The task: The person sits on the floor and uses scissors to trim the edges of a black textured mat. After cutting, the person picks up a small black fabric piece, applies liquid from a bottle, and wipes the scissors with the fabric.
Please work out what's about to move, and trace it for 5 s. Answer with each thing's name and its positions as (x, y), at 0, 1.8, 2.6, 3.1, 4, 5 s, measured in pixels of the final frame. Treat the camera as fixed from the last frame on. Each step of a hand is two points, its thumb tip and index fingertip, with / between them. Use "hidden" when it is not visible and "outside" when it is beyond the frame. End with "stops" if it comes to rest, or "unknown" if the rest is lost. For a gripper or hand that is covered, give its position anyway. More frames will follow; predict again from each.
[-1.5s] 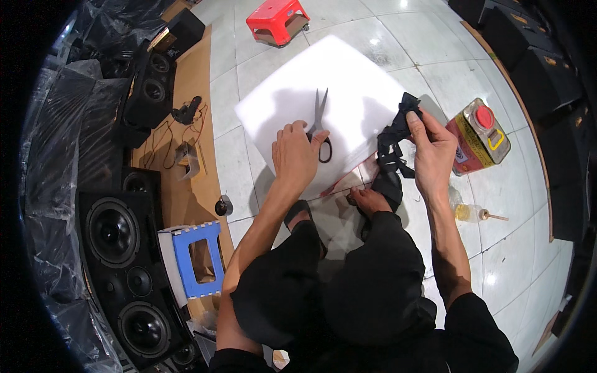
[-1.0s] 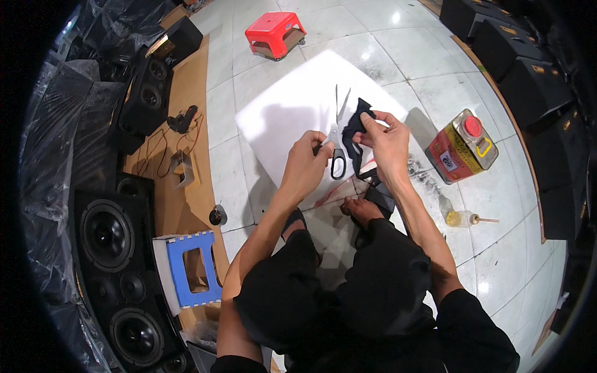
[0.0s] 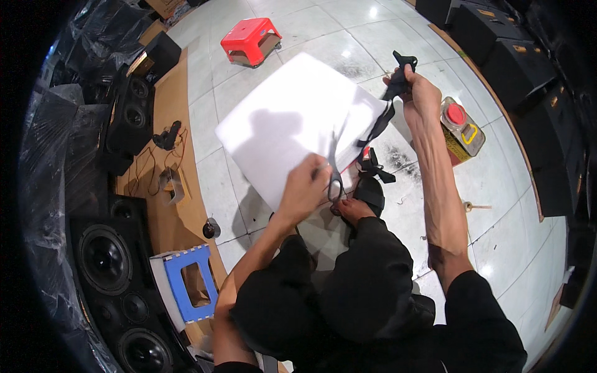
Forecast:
black-handled scissors: (333, 163) (347, 158) (349, 159) (352, 169) (350, 166) (346, 178)
long black fabric strip: (396, 89) (373, 139) (361, 137) (383, 134) (356, 170) (358, 158)
left hand: (332, 163)/(330, 167) (344, 167)/(345, 174) (344, 169)/(343, 173) (351, 177)/(350, 184) (344, 172)/(342, 170) (337, 168)/(347, 186)
right hand: (408, 69)/(401, 72) (374, 130)/(378, 130) (359, 128)/(355, 142) (395, 116)/(380, 122) (356, 157)/(358, 172) (353, 153)/(345, 148)

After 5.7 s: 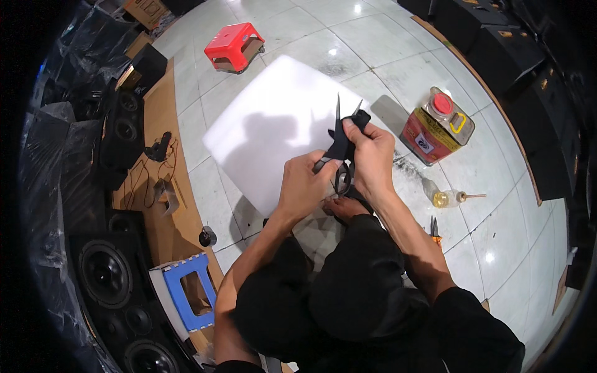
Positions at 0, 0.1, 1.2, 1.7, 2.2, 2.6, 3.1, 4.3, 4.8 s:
black-handled scissors: (340, 152) (340, 152) (338, 173) (333, 168) (338, 170) (334, 168) (328, 160) (328, 166) (322, 165)
long black fabric strip: (347, 137) (347, 136) (376, 124) (349, 145) (350, 144) (407, 106) (354, 149) (378, 142) (402, 165)
left hand: (335, 163)/(333, 170) (335, 159)/(333, 167) (337, 186)/(336, 195) (336, 177)/(336, 188) (339, 182)/(340, 191) (334, 178)/(333, 186) (317, 172)/(315, 159) (308, 173)/(306, 157) (300, 171)/(301, 157)
right hand: (346, 124)/(339, 133) (347, 117)/(340, 125) (379, 106)/(373, 116) (356, 146)/(346, 142) (355, 137)/(350, 147) (425, 85)/(417, 96) (358, 142)/(350, 143) (380, 139)/(379, 148) (397, 163)/(396, 179)

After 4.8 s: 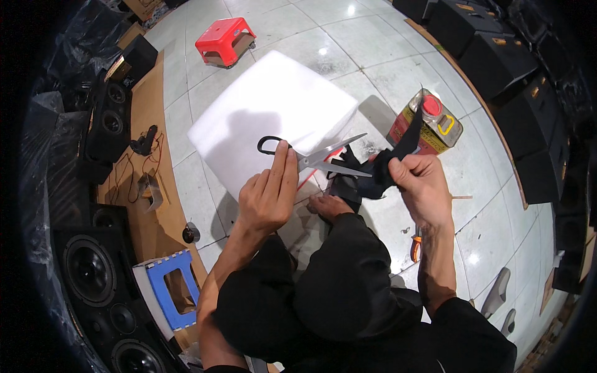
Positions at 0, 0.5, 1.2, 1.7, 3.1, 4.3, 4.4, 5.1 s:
black-handled scissors: (308, 161) (281, 149) (318, 161) (319, 172) (316, 157) (244, 145) stops
long black fabric strip: (390, 163) (402, 173) (348, 133) (368, 165) (329, 174) (347, 133) (347, 133) (403, 157)
left hand: (285, 167)/(287, 152) (267, 162)/(264, 144) (298, 162)/(301, 151) (292, 168)/(296, 158) (304, 153)/(318, 177) (302, 143)/(299, 123) (340, 156)/(337, 123) (342, 192)/(340, 187)
right hand: (385, 161)/(383, 177) (405, 153)/(405, 172) (338, 154)/(346, 154) (372, 165)/(379, 168) (318, 143)/(309, 152) (369, 125)/(359, 124) (365, 125)/(353, 123) (401, 181)/(410, 163)

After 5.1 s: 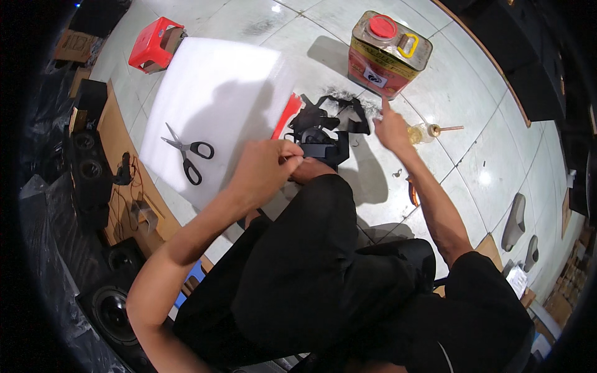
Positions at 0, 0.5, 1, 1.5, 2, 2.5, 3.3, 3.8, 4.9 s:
small black fabric piece: (340, 149) (343, 144) (351, 126) (328, 133) (330, 135) (343, 136) (339, 143) (332, 138) (324, 142)
left hand: (296, 161)/(295, 155) (321, 151)/(318, 139) (342, 139)/(343, 136) (337, 134)/(339, 134) (331, 138)/(341, 134) (333, 133)/(333, 132) (327, 136)/(319, 123) (335, 138)/(334, 132) (329, 142)/(328, 138)
right hand: (378, 120)/(383, 98) (351, 154)/(353, 150) (373, 118)/(375, 115) (357, 141)/(350, 126) (346, 137)/(343, 132) (352, 137)/(352, 138) (349, 136)/(349, 137) (345, 131)/(344, 123) (414, 137)/(430, 128)

